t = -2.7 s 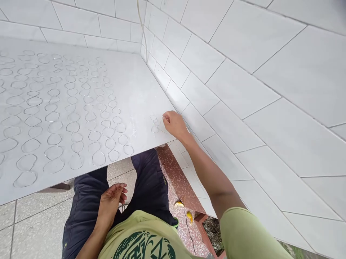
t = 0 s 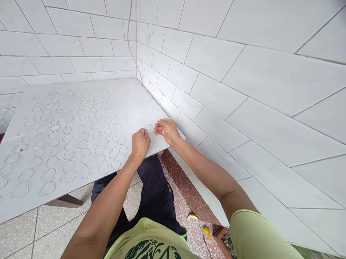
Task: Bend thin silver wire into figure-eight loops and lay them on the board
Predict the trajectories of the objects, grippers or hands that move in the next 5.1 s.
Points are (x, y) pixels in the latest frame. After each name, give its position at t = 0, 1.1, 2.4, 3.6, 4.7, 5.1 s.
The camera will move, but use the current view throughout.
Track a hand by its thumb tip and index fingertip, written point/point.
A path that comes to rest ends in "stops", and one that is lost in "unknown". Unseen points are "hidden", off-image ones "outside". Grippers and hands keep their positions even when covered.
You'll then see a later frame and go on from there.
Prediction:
thin silver wire: (150, 129) (146, 130) (135, 151) (131, 166) (131, 172) (131, 176)
left hand: (148, 131)/(150, 135) (140, 127)/(143, 125) (130, 154)/(133, 154) (128, 163)/(130, 167) (129, 169)/(132, 168) (129, 172)/(131, 173)
right hand: (157, 121)/(160, 121) (152, 128)/(153, 130) (142, 149)/(141, 148) (133, 166)/(130, 167) stops

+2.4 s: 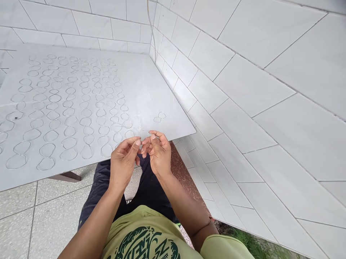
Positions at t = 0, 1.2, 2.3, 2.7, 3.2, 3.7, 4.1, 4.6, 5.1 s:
thin silver wire: (144, 137) (138, 152) (137, 158) (137, 163) (137, 173) (131, 168) (131, 166) (131, 169) (132, 170)
left hand: (139, 139)/(142, 139) (135, 148)/(136, 153) (135, 155)/(138, 154) (135, 158)/(137, 159) (140, 180)/(137, 185) (133, 177)/(130, 181) (128, 174)/(126, 178) (131, 178)/(130, 183) (131, 177)/(129, 184)
right hand: (152, 136)/(151, 134) (140, 152)/(136, 153) (141, 154)/(139, 156) (141, 154)/(139, 154) (140, 167)/(149, 163) (138, 162)/(140, 165) (140, 163)/(141, 165) (138, 164)/(140, 171) (132, 171)/(139, 168)

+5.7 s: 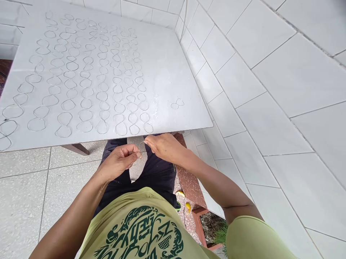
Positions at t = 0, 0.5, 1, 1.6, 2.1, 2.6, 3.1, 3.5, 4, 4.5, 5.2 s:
left hand: (143, 153)/(138, 160) (139, 150)/(136, 157) (139, 150)/(138, 157) (139, 151)/(139, 157) (137, 148)/(136, 155) (141, 153)/(138, 161) (145, 154)/(143, 160) (145, 149)/(144, 156) (144, 149)/(143, 156) (143, 148)/(145, 151) (133, 143)/(140, 153)
right hand: (146, 143)/(150, 148) (150, 143)/(142, 140) (150, 148)/(144, 141) (146, 142)/(144, 146) (157, 141)/(150, 137) (150, 157)/(145, 158) (148, 153)/(154, 160) (147, 150)/(156, 158) (148, 152)/(146, 156) (150, 150)/(147, 154) (145, 153)/(143, 157)

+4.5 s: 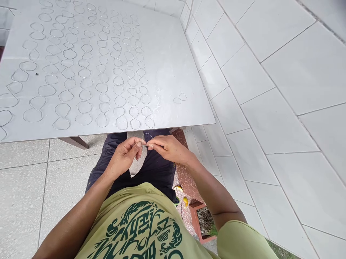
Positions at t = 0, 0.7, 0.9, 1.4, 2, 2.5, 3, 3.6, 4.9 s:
thin silver wire: (147, 140) (141, 142) (139, 143) (137, 141) (139, 144) (138, 145) (140, 141) (142, 137) (158, 74)
left hand: (143, 143)/(146, 146) (133, 137)/(140, 148) (134, 137)/(138, 149) (131, 136)/(137, 145) (145, 147)/(140, 152) (143, 147)/(144, 153) (143, 144)/(145, 148) (139, 145)/(142, 147) (126, 153)/(127, 158)
right hand: (151, 145)/(147, 149) (146, 148)/(143, 152) (144, 149)/(143, 154) (143, 150)/(136, 142) (146, 142)/(144, 144) (145, 142)/(144, 145) (147, 138)/(147, 142) (149, 130)/(147, 134) (165, 67)/(161, 67)

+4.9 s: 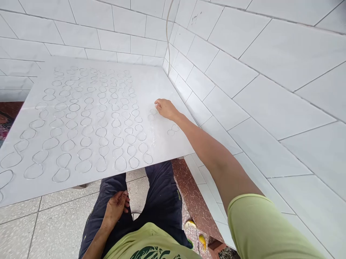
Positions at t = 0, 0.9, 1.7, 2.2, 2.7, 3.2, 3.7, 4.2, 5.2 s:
thin silver wire: (153, 114) (154, 119) (139, 89) (135, 79) (135, 74) stops
right hand: (158, 107)/(155, 106) (155, 123)/(151, 117) (139, 89)/(140, 91) (134, 81)/(136, 79) (155, 91)/(154, 88) (177, 128)/(178, 125) (179, 126)/(175, 124) (180, 128)/(177, 128) (178, 131)/(176, 132)

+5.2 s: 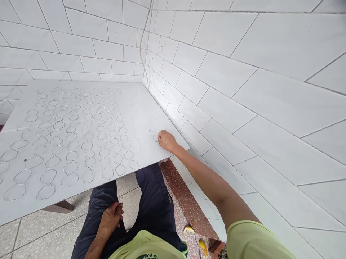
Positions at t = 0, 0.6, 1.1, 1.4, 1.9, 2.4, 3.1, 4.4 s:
curled thin silver wire: (154, 135) (148, 143) (134, 190) (133, 204) (131, 199) (142, 149) (149, 141) (148, 144)
left hand: (123, 204)/(124, 208) (125, 213)/(124, 208) (121, 182)/(125, 173) (117, 188)/(126, 186) (117, 182)/(124, 179) outside outside outside
right hand: (160, 137)/(159, 139) (156, 145)/(154, 145) (142, 185)/(140, 184) (142, 193)/(140, 192) (136, 187)/(135, 187) (147, 152)/(145, 153) (156, 143)/(156, 144) (156, 143)/(155, 145)

